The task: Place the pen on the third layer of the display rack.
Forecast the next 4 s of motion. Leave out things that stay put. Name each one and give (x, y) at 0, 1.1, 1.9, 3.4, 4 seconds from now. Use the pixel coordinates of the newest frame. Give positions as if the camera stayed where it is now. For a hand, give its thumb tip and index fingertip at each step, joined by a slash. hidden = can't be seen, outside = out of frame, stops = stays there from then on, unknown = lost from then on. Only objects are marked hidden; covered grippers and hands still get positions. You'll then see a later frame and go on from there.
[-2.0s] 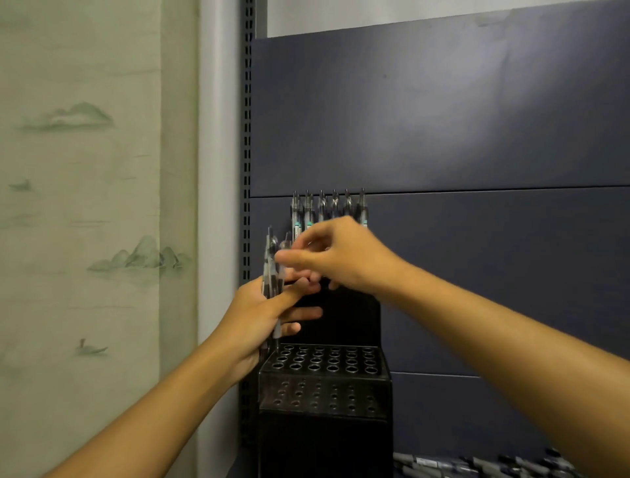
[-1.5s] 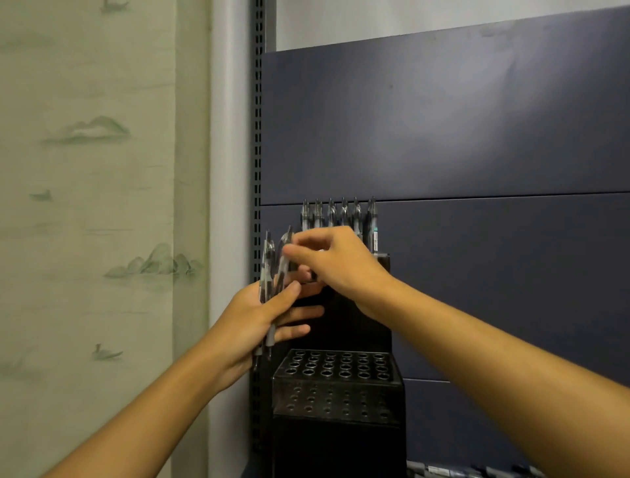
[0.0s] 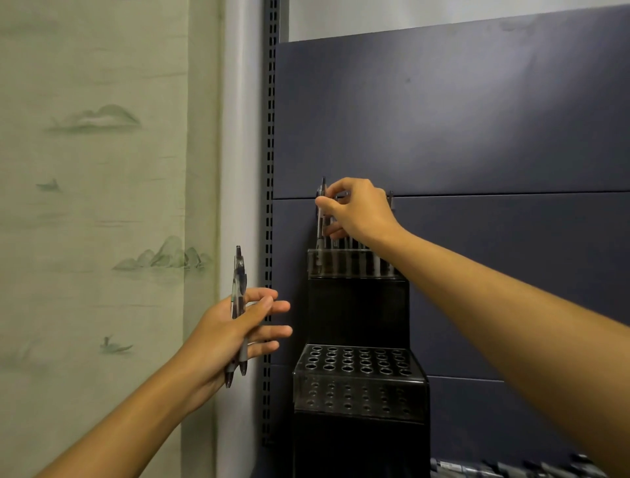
grey gel pen: (242, 310) (294, 289) (349, 190) (334, 230) (335, 229)
grey gel pen: (234, 317) (287, 296) (256, 310) (238, 319) (296, 288)
left hand: (273, 295)/(279, 291) (328, 280)/(334, 273) (274, 272)/(298, 273) (259, 282)/(281, 283) (322, 280)/(336, 247)
right hand: (318, 196)/(322, 194) (277, 258)/(296, 255) (353, 163)/(354, 160) (324, 214)/(344, 222) (287, 254)/(303, 257)

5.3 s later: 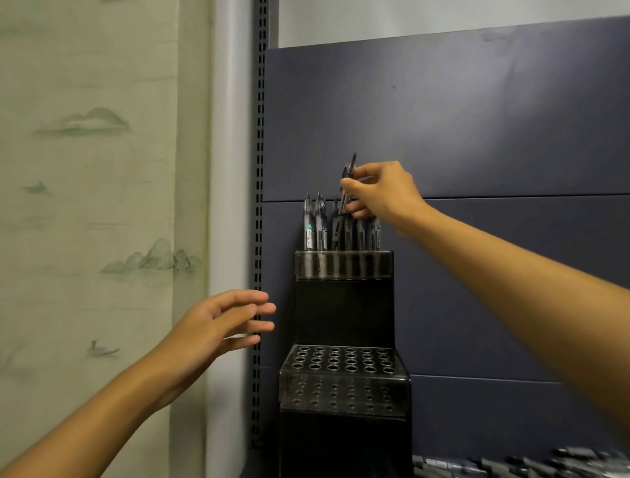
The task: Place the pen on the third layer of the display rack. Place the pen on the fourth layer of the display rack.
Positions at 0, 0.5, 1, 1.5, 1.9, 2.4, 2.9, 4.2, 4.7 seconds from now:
grey gel pen: (345, 199) (341, 200) (334, 232) (353, 250) hidden hidden hidden hidden hidden
left hand: (253, 307)/(267, 300) (254, 316)/(269, 310) (271, 316)/(287, 308) (443, 355)/(454, 339) outside outside outside outside outside
right hand: (344, 177)/(348, 172) (337, 183)/(344, 175) (326, 218)/(340, 231) (456, 306)/(452, 300) outside outside outside outside outside

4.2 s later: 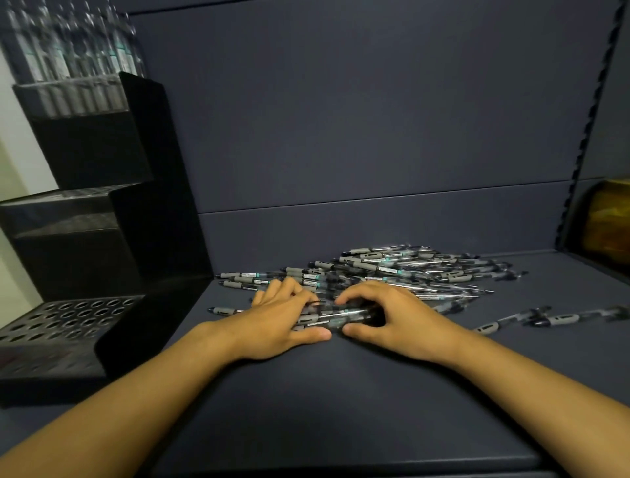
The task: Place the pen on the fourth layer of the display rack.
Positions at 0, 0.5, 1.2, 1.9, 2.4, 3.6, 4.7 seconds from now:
bunch of grey gel pens: (325, 316) (329, 313) (329, 308) (325, 275) (348, 258) (351, 254) (351, 267)
left hand: (330, 331)/(322, 306) (334, 332)/(323, 313) (331, 329)/(326, 301) (324, 295)/(323, 281) (342, 279)/(340, 265) (368, 270)/(370, 248) (367, 286)/(359, 251)
right hand: (340, 328)/(332, 301) (344, 328)/(335, 289) (350, 316)/(345, 291) (354, 288)/(373, 225) (326, 258)/(335, 242) (313, 252)/(327, 219) (323, 250)/(327, 221)

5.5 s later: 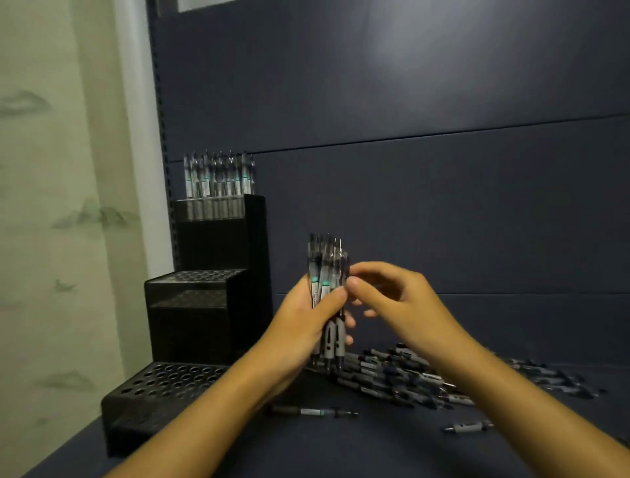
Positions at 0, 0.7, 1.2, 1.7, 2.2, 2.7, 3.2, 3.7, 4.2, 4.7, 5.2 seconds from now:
bunch of grey gel pens: (327, 298) (181, 224) (149, 226) (145, 228) (145, 228) (147, 226) (170, 217) (159, 227) (148, 227) (156, 230) (159, 226)
grey gel pen: hidden (191, 223) (220, 160) (224, 153) (219, 159) (218, 185) stops
grey gel pen: hidden hidden hidden hidden hidden hidden (174, 213) (200, 154) (232, 156) (224, 177) (223, 179)
left hand: (343, 286)/(350, 278) (188, 211)/(205, 210) (159, 208)/(170, 207) (153, 214)/(164, 207) (154, 215)/(165, 208) (155, 211)/(169, 208) (174, 202)/(193, 201) (171, 214)/(187, 216) (160, 213)/(178, 216) (166, 217)/(187, 221) (168, 211)/(188, 212)
right hand: (348, 279)/(344, 265) (193, 196)/(193, 211) (222, 142)/(227, 149) (221, 138)/(230, 138) (214, 150)/(227, 147) (215, 176)/(229, 184) (173, 189)/(178, 200) (206, 130)/(210, 143) (226, 139)/(241, 138) (219, 162)/(234, 169) (174, 183)/(194, 190)

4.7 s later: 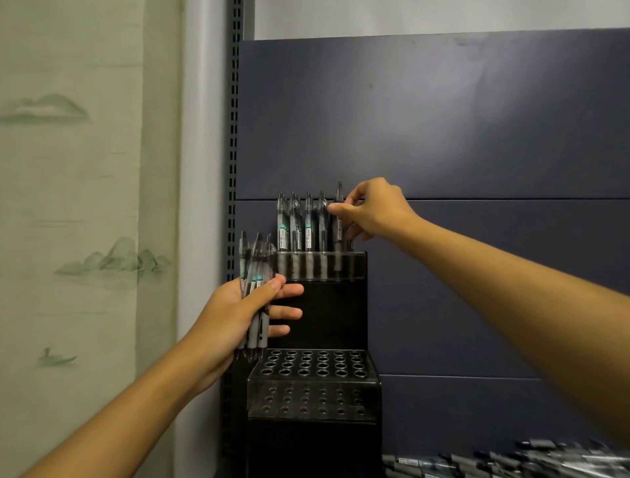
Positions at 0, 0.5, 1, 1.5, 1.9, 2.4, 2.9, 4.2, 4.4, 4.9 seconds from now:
bunch of grey gel pens: (256, 294) (267, 290) (279, 286) (248, 294) (244, 298) (258, 299) (272, 299) (179, 328) (188, 332) (206, 334)
grey gel pen: hidden hidden (315, 280) (375, 188) (365, 207) (355, 237) (331, 251) stops
grey gel pen: hidden hidden hidden hidden hidden hidden hidden (279, 309) (274, 321) (278, 330)
left hand: (280, 278)/(290, 281) (290, 272)/(300, 271) (301, 266)/(318, 258) (270, 274)/(287, 266) (266, 279)/(284, 272) (278, 283)/(296, 278) (291, 280)/(311, 275) (205, 304)/(223, 307) (214, 309)/(232, 311) (231, 312)/(251, 312)
right hand: (327, 206)/(344, 216) (297, 233)/(311, 242) (304, 233)/(310, 251) (374, 164)/(371, 168) (358, 186)/(361, 184) (341, 217)/(354, 231) (295, 237)/(300, 242) (276, 275)/(277, 268) (269, 292)/(273, 293) (269, 306)/(283, 317)

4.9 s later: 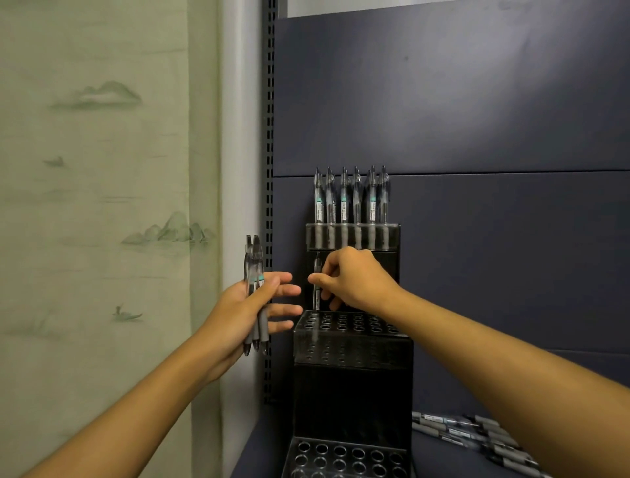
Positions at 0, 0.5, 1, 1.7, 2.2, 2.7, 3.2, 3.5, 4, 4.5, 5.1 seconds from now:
bunch of grey gel pens: (256, 294) (269, 281) (258, 283) (241, 301) (240, 302) (266, 273) (257, 288) (239, 296) (241, 304) (250, 302) (282, 269)
grey gel pen: hidden (276, 283) (310, 235) (334, 278) (328, 293) stops
grey gel pen: hidden hidden hidden hidden hidden (270, 273) (312, 250) (363, 252) (347, 279) (344, 293) (344, 298)
left hand: (277, 275)/(293, 276) (291, 265)/(306, 276) (282, 266)/(304, 266) (266, 284)/(284, 281) (266, 283)/(284, 282) (292, 257)/(309, 264) (282, 269)/(304, 273) (264, 278)/(285, 283) (265, 285)/(286, 291) (274, 284)/(294, 289) (306, 254)/(325, 254)
right hand: (308, 273)/(320, 283) (275, 249)/(277, 249) (317, 209)/(312, 212) (336, 249)/(336, 248) (324, 276)/(337, 284) (277, 241)/(279, 240) (321, 217)/(316, 215) (365, 224)/(366, 220) (346, 253)/(348, 245) (340, 270)/(347, 274) (281, 235)/(290, 233)

